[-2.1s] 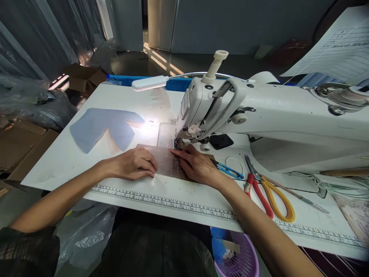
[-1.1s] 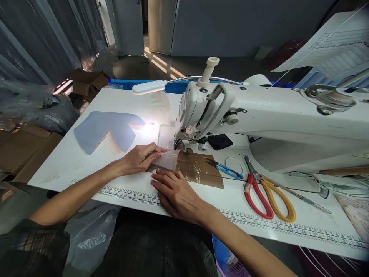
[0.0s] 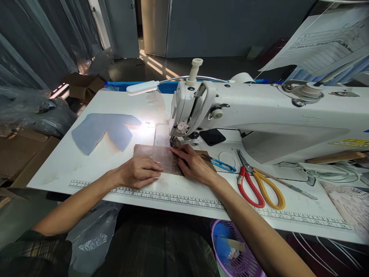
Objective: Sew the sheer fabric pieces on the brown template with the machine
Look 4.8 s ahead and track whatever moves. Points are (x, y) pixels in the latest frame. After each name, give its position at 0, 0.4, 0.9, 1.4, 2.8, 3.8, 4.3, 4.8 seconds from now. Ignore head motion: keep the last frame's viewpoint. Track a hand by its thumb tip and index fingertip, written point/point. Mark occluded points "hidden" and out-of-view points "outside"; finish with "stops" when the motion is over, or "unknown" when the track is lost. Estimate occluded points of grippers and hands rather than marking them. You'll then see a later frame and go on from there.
left hand: (155, 177)/(161, 178) (154, 175)/(156, 178) (147, 164)/(146, 168) (154, 175)/(156, 179) (167, 150)/(166, 145) (167, 150)/(169, 142) (168, 150)/(167, 144) (167, 157)/(167, 153)
right hand: (179, 159)/(168, 149) (180, 161)/(169, 154) stops

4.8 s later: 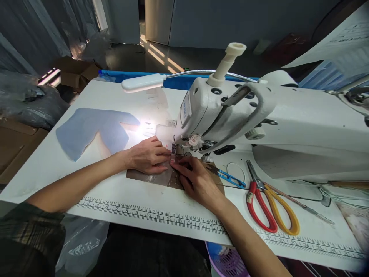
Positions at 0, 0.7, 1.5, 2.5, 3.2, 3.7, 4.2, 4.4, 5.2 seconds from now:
sheer pale pink fabric piece: (163, 165) (164, 162) (163, 168) (162, 162) (163, 163) (163, 160) (163, 151) (164, 149) (164, 146)
left hand: (167, 167)/(167, 161) (171, 160)/(168, 148) (152, 179)/(157, 177) (162, 180)/(162, 184) (163, 183)/(161, 183) (160, 191)/(159, 187) (159, 189)/(160, 183) (161, 187)/(161, 178) (164, 178)/(167, 166)
right hand: (182, 173)/(169, 163) (185, 167)/(177, 157) (181, 264)/(173, 249) (182, 166)/(170, 160) (181, 169)/(170, 163) (179, 172)/(169, 165) (179, 169)/(170, 161) stops

